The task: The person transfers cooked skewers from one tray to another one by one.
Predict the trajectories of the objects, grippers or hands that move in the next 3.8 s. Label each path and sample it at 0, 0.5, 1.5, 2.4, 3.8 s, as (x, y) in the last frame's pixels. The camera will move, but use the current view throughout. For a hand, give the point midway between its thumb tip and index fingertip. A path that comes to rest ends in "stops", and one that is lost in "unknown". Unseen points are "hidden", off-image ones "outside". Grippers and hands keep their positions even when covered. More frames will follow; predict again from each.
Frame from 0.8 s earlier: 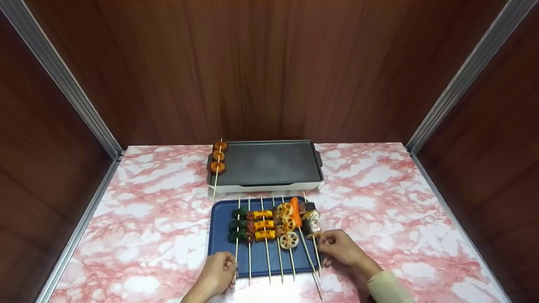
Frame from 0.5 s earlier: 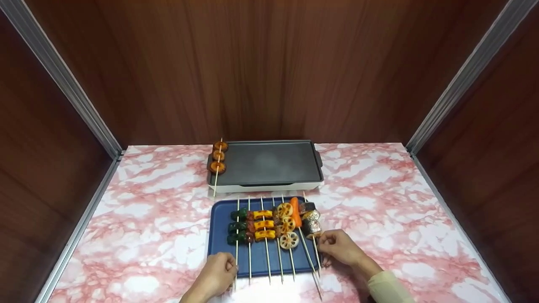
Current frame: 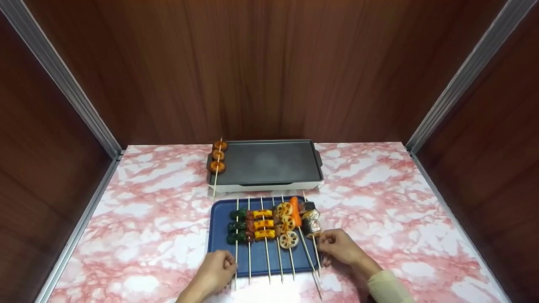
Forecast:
skewer of three round orange-brown mushrooms: (219, 157) (219, 157) (218, 156) (219, 153) (223, 216)
left hand: (240, 263) (229, 218) (221, 187) (220, 189) (222, 265)

